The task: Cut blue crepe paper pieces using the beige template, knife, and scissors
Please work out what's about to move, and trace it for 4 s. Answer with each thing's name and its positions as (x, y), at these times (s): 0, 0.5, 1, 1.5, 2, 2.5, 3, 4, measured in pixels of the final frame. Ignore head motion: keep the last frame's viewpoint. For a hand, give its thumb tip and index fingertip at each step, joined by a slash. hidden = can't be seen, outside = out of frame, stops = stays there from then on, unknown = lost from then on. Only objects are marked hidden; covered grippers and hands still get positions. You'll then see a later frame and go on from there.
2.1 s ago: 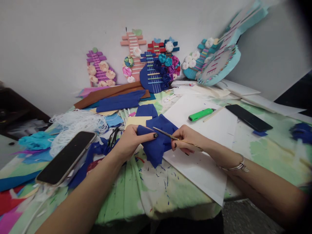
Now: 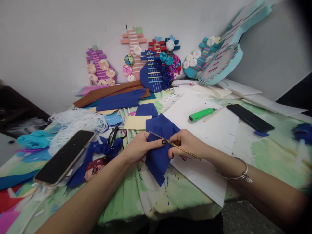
gold-handled scissors: (171, 143) (170, 143) (187, 117) (188, 116) (197, 109) (196, 114) (198, 114) (201, 87)
large blue crepe paper sheet: (161, 143) (161, 143) (165, 135) (168, 129) (176, 117) (177, 116) (174, 116) (190, 114)
small blue crepe paper square: hidden hidden (141, 131) (138, 131) (146, 128) (139, 123) stops
left hand: (167, 142)/(165, 145) (167, 142)/(165, 145) (148, 120)/(146, 123) (137, 119)/(134, 116) (149, 116)/(150, 112) (170, 125)/(169, 116) (160, 115)/(161, 117) (183, 139)/(184, 140)
right hand: (164, 155)/(174, 155) (163, 156)/(174, 155) (176, 120)/(179, 124) (183, 123)/(184, 123) (189, 111)/(191, 113) (187, 112)/(188, 117) (188, 112)/(189, 117) (203, 91)/(202, 92)

